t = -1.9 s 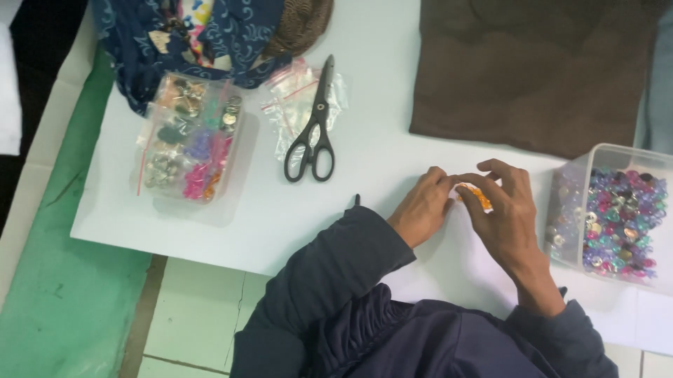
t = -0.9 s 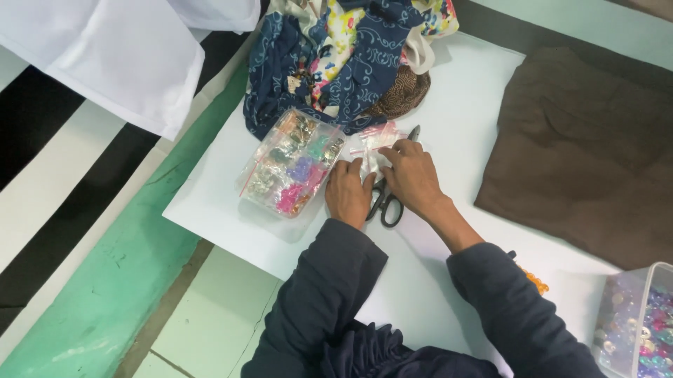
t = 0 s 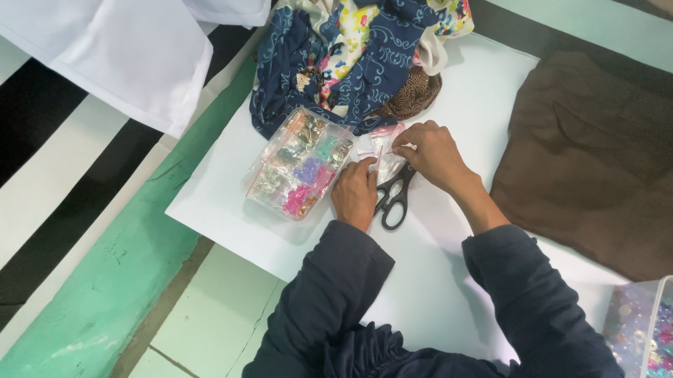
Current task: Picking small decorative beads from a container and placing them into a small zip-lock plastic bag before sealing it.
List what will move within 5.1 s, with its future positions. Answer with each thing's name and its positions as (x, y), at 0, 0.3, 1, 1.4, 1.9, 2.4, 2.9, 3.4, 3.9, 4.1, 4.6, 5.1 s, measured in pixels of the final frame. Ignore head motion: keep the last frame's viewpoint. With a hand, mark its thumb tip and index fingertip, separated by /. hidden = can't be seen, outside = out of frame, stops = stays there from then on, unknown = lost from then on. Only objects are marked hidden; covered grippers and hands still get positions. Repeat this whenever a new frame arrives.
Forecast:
small clear zip-lock bag with red strip: (389, 147) (387, 147) (405, 144) (488, 172) (566, 285) (575, 306) (572, 297) (563, 297) (566, 297) (569, 295) (554, 295) (546, 300)
left hand: (373, 173)/(373, 161) (376, 170)/(374, 167) (402, 183)/(385, 163) (411, 190)/(400, 164) (566, 319)/(601, 267) (573, 332)/(620, 294) (570, 319)/(603, 278) (577, 321)/(600, 280) (575, 313)/(594, 283) (570, 306)/(590, 279) (566, 309)/(592, 281) (557, 325)/(584, 284)
right hand: (398, 150)/(395, 146) (401, 153)/(398, 150) (416, 132)/(413, 129) (504, 166)/(502, 162) (589, 287)/(586, 285) (592, 300)/(585, 309) (593, 309)/(592, 298) (568, 306)/(566, 306) (581, 303)/(577, 305) (589, 302)/(598, 293) (558, 305)/(552, 297) (557, 313)/(549, 290)

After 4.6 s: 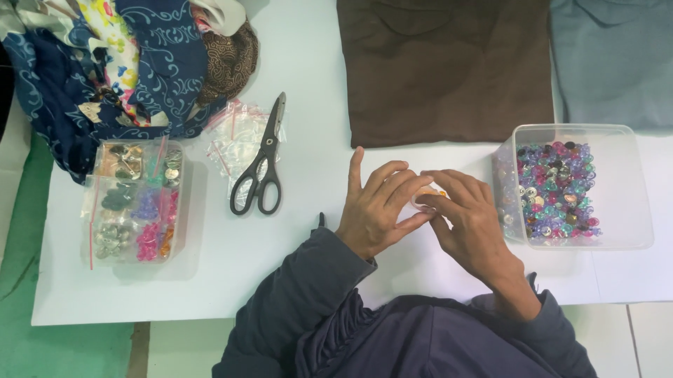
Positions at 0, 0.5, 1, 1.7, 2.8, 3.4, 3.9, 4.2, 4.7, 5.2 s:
small clear zip-lock bag with red strip: (419, 202) (415, 209) (414, 201) (413, 200) (389, 192) (394, 187) (394, 198) (396, 193) (390, 198) (399, 200)
bunch of orange beads: (439, 193) (439, 193) (439, 193) (439, 193) (439, 193) (439, 193) (434, 196) (428, 202) (432, 197) (437, 194)
left hand: (433, 209)/(432, 176) (432, 227)/(431, 181) (428, 211)/(423, 182) (427, 213)/(420, 180) (398, 213)/(394, 172) (417, 203)/(396, 161) (403, 219)/(394, 184) (416, 215)/(402, 173) (403, 213)/(391, 182) (410, 222)/(403, 184)
right hand: (431, 207)/(420, 203) (432, 214)/(415, 198) (448, 223)/(410, 198) (439, 207)/(420, 197) (412, 209)/(413, 199) (437, 186)/(439, 176) (425, 198)/(427, 191) (431, 188)/(431, 178) (427, 207)/(431, 197) (426, 195)/(426, 182)

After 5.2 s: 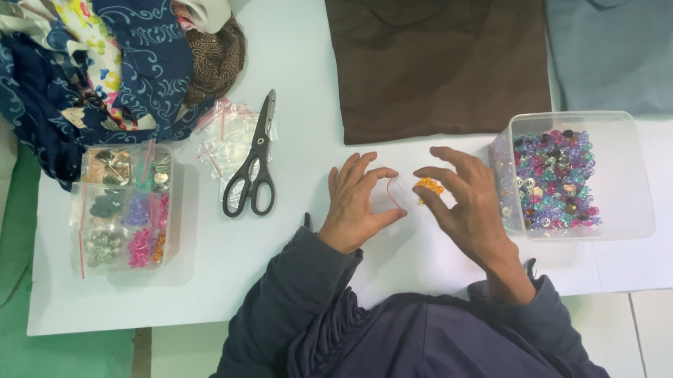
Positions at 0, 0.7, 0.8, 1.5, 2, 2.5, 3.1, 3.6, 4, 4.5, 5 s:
bunch of orange beads: (429, 187) (428, 187) (430, 192) (430, 192) (431, 196) (433, 192) (382, 197) (409, 197) (384, 190) (411, 195) (380, 206)
left hand: (403, 216)/(395, 177) (399, 207)/(388, 175) (402, 212)/(392, 177) (409, 210)/(393, 174) (411, 208)/(391, 159) (413, 217)/(402, 179) (413, 212)/(390, 165) (416, 222)/(406, 184) (414, 210)/(393, 167) (410, 217)/(400, 179) (413, 213)/(402, 172)
right hand: (418, 187)/(418, 174) (422, 184)/(422, 176) (412, 187)/(411, 177) (432, 178)/(434, 171) (433, 201)/(430, 190) (433, 196)/(431, 187) (430, 194)/(430, 185) (422, 198)/(417, 186) (433, 183)/(432, 176) (438, 182)/(436, 173) (441, 201)/(441, 194)

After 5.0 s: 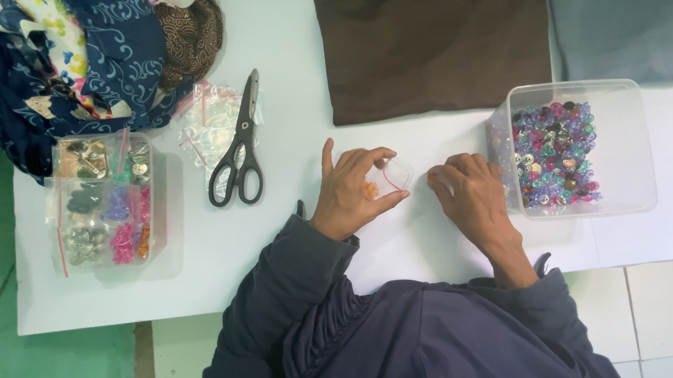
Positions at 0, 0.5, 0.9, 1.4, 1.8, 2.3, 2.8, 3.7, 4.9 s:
small clear zip-lock bag with red strip: (387, 181) (389, 180) (389, 177) (388, 183) (402, 163) (389, 162) (411, 156) (420, 180) (398, 171)
bunch of orange beads: (371, 190) (376, 185) (375, 186) (377, 194) (393, 168) (395, 177) (405, 184) hidden (393, 185)
left hand: (407, 197)/(393, 154) (409, 197)/(396, 153) (411, 195)/(394, 152) (415, 204)/(387, 145) (375, 165)/(365, 139) (397, 173)/(387, 177) (400, 178)/(399, 175) (397, 179)/(398, 176) (388, 177)/(377, 180)
right hand: (436, 182)/(436, 175) (442, 166)/(438, 153) (436, 167)/(432, 162) (406, 186)/(405, 176) (424, 167)/(423, 162) (400, 180)/(408, 150) (403, 176)/(402, 172) (415, 178)/(415, 174) (400, 176)/(412, 182)

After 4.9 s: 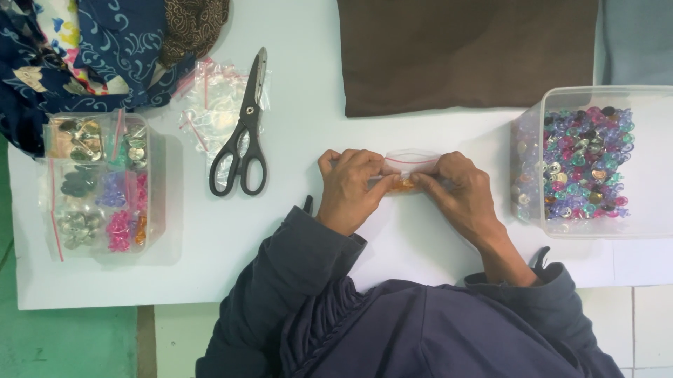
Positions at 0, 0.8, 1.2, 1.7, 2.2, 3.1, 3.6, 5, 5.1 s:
small clear zip-lock bag with red strip: (410, 171) (406, 185) (418, 171) (413, 171) (414, 167) (413, 160) (421, 153) (417, 155) (416, 158)
bunch of orange beads: (404, 185) (396, 177) (403, 170) (416, 187) (411, 191) (402, 173) (414, 179) (408, 178) (408, 178)
left hand: (400, 177)/(387, 179) (391, 181)/(399, 149) (399, 170)/(398, 151) (408, 184)/(403, 177) (409, 181)/(399, 185) (407, 175)/(397, 146) (407, 179)/(400, 162) (416, 189)/(409, 166) (414, 188)/(406, 168)
right hand: (412, 177)/(425, 183) (415, 179)/(417, 171) (422, 168)/(424, 164) (423, 176)/(425, 181) (419, 180)/(418, 179) (416, 175)/(422, 173) (423, 169)/(420, 168) (419, 187)/(413, 164) (417, 188)/(412, 161)

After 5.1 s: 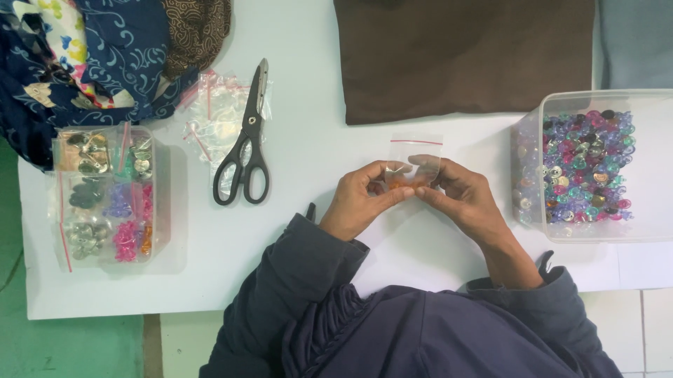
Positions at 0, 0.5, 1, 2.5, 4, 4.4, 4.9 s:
small clear zip-lock bag with red strip: (413, 164) (421, 187) (412, 164) (417, 169) (412, 184) (406, 177) (408, 172)
bunch of orange beads: (406, 184) (423, 206) (415, 191) (411, 189) (406, 205) (393, 197) (395, 197)
left hand: (411, 194)/(404, 174) (428, 213)/(419, 190) (415, 187)/(405, 192) (411, 185)/(401, 186) (412, 183)/(403, 190) (401, 170)/(398, 177) (407, 184)/(403, 184)
right hand: (414, 194)/(409, 166) (424, 187)/(420, 179) (421, 178)/(418, 173) (411, 180)/(412, 181) (417, 176)/(419, 176) (402, 196)/(411, 193) (399, 194)/(405, 192)

